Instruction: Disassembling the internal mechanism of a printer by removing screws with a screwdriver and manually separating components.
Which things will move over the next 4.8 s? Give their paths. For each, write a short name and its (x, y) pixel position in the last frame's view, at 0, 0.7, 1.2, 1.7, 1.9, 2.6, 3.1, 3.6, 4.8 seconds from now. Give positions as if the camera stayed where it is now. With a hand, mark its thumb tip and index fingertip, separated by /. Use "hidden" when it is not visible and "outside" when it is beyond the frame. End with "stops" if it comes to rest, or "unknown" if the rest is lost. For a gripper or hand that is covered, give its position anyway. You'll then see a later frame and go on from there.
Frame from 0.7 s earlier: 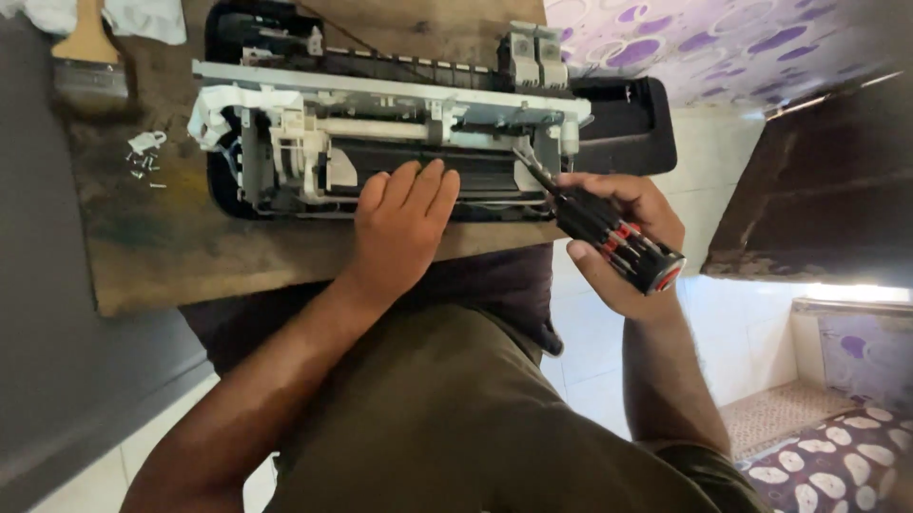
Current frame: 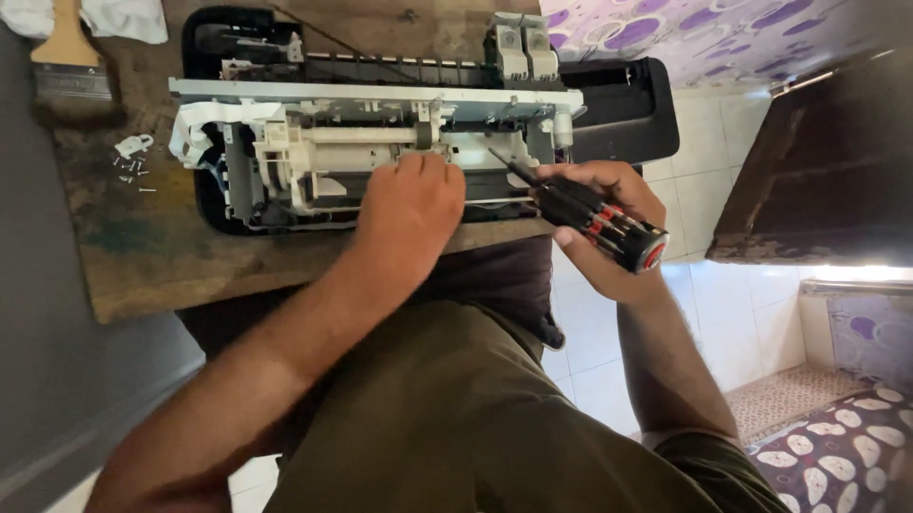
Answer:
black and red screwdriver: (588, 218) (585, 271) (566, 286) (562, 292) (556, 293) (543, 245) (533, 197) (528, 182) (594, 205)
opened printer with exposed mechanism: (374, 125) (377, 143) (379, 151) (384, 152) (383, 150) (377, 124) (364, 122) (368, 123) (375, 127)
left hand: (425, 169)/(435, 199) (439, 204)/(445, 216) (451, 225)/(448, 234) (448, 221)/(449, 232) (447, 217)/(447, 229) (438, 204)/(439, 224) (428, 181)/(431, 203) (427, 187)/(433, 196) (439, 214)/(436, 174)
right hand: (549, 225)/(565, 177) (545, 279)/(565, 229) (527, 290)/(540, 247) (528, 291)/(528, 262) (526, 296)/(527, 265) (508, 263)/(511, 213) (504, 213)/(509, 167) (496, 197)/(499, 155) (558, 225)/(561, 174)

